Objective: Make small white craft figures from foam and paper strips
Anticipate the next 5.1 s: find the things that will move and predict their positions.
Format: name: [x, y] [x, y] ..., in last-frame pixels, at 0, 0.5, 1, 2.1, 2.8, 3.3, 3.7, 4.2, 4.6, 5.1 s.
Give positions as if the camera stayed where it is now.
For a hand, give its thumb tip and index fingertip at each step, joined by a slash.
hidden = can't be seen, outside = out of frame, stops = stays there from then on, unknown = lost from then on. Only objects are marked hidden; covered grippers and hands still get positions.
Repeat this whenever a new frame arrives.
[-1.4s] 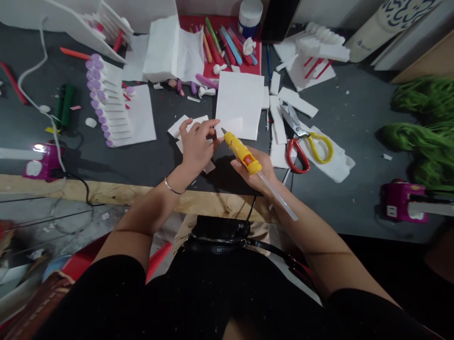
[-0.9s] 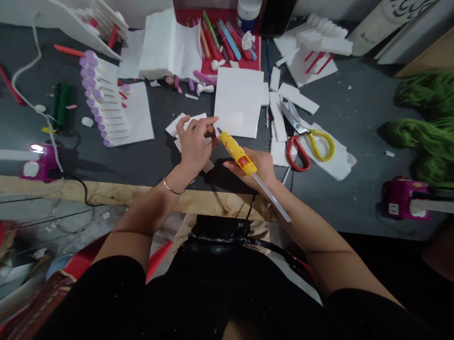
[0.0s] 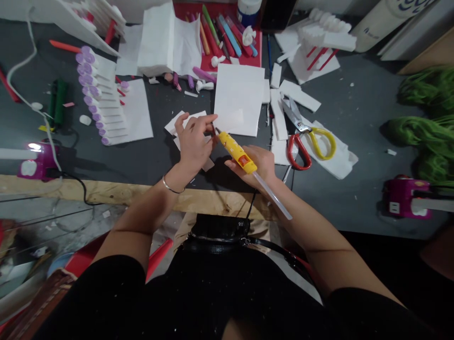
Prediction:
yellow hot glue gun: [236, 152] [253, 146] [257, 137] [238, 152] [236, 153] [236, 153] [237, 152] [243, 147] [251, 140] [253, 137]
right hand: [219, 163]/[238, 166] [249, 156]/[239, 164] [251, 138]/[236, 160] [224, 159]/[238, 166] [224, 159]/[236, 166] [222, 159]/[237, 166] [223, 158]/[238, 165] [228, 152]/[240, 162] [239, 144]/[247, 157] [239, 141]/[249, 154]

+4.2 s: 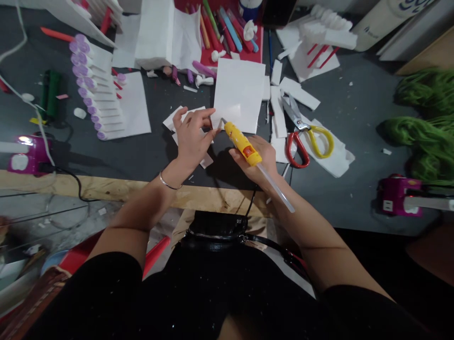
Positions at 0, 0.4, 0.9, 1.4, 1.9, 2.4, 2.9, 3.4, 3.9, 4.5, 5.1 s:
yellow hot glue gun: [242, 144] [251, 136] [253, 133] [251, 133] [236, 146] [242, 141] [251, 135] [235, 147] [252, 133] [271, 120] [269, 121]
right hand: [227, 149]/[239, 159] [238, 140]/[246, 154] [238, 137]/[248, 151] [238, 137]/[246, 151] [222, 152]/[236, 162] [227, 147]/[241, 159] [236, 138]/[249, 153] [220, 154]/[235, 163] [237, 138]/[239, 153] [300, 107]/[251, 135] [255, 132]/[250, 137]

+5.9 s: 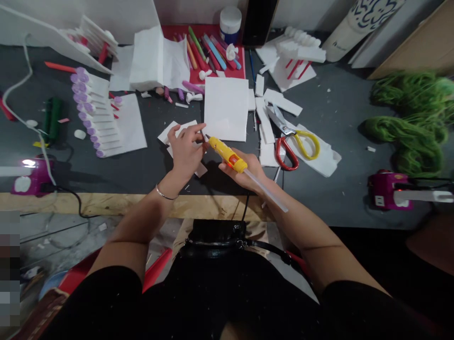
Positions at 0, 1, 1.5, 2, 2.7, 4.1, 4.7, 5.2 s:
yellow hot glue gun: [228, 154] [227, 154] [231, 149] [239, 142] [226, 154] [240, 145] [230, 148] [232, 148]
right hand: [218, 165]/[228, 165] [221, 164]/[227, 165] [221, 159]/[228, 161] [226, 150]/[230, 154] [218, 163]/[225, 165] [227, 157]/[236, 158] [221, 158]/[226, 159] [223, 158]/[227, 159]

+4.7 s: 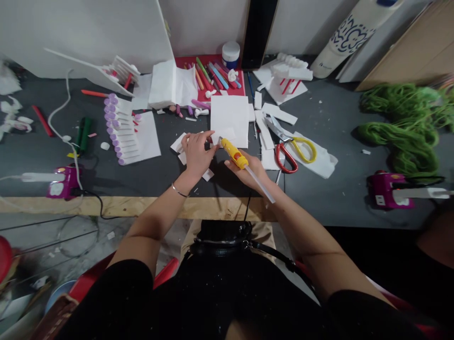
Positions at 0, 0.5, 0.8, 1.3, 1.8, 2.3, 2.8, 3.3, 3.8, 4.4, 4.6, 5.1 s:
yellow hot glue gun: [234, 153] [236, 153] [242, 149] [242, 149] [228, 155] [238, 153] [225, 157] stops
square white foam board: [230, 120] [230, 120] [230, 120] [230, 120] [230, 120] [229, 122] [235, 131] stops
white tissue sheet: [186, 86] [186, 86] [186, 86] [186, 86] [186, 86] [186, 86] [186, 86] [186, 86] [185, 80] [175, 60] hidden hidden
left hand: [218, 142]/[213, 134] [220, 142]/[213, 135] [220, 141]/[212, 134] [213, 150]/[213, 133] [205, 180]/[206, 160] [216, 166]/[226, 145] [198, 151]/[199, 148] [197, 109]/[198, 113] [190, 89]/[185, 78] [162, 48]/[162, 39] unknown
right hand: [226, 162]/[231, 163] [228, 162]/[232, 164] [233, 158]/[236, 161] [232, 162]/[239, 159] [227, 168]/[230, 160] [235, 167]/[239, 156] [228, 170]/[228, 161] [230, 169]/[231, 160] [228, 171]/[228, 162] [228, 170]/[230, 160] [228, 171]/[230, 160] [232, 172]/[233, 157]

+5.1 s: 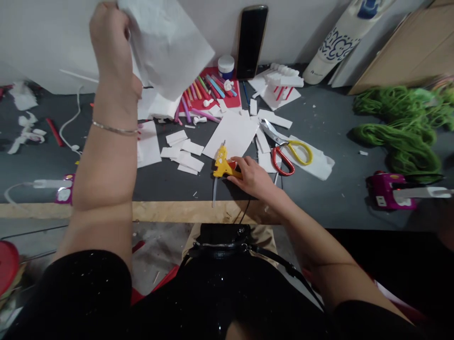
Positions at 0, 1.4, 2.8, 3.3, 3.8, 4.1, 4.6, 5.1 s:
yellow hot glue gun: [223, 163] [263, 143] stops
white tissue sheet: hidden [188, 141] [198, 138] [209, 149] stops
small white tissue twist: hidden [240, 146] [239, 129] [230, 139] [229, 146] [228, 149] [228, 150] [225, 153]
right hand: [230, 176]/[231, 162] [240, 150]/[236, 144] [238, 123]/[231, 133] [229, 144]/[232, 140] [230, 149]/[230, 149] [227, 151]/[229, 153] [230, 150]/[231, 153] [226, 153]/[229, 154]

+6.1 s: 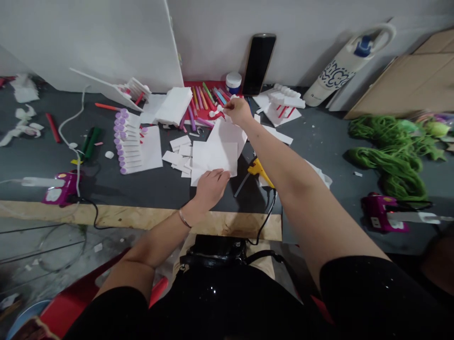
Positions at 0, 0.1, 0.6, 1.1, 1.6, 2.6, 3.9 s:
white tissue wad with tail: [213, 113] [213, 113] [215, 110] [230, 101] [227, 116] [254, 154] [253, 177]
round white tissue wad: hidden hidden hidden [233, 95] [240, 114] [264, 155] [260, 184]
left hand: [224, 178]/[228, 176] [225, 178]/[228, 175] [226, 178]/[229, 176] [225, 178]/[229, 176] [222, 168]/[221, 161] [227, 164]/[231, 159] [231, 168]/[233, 165]
right hand: [225, 112]/[224, 112] [222, 112]/[220, 111] [220, 113]/[218, 112] [232, 103]/[233, 101] [232, 122]/[237, 119] [242, 157]/[246, 156] [235, 169]/[232, 174]

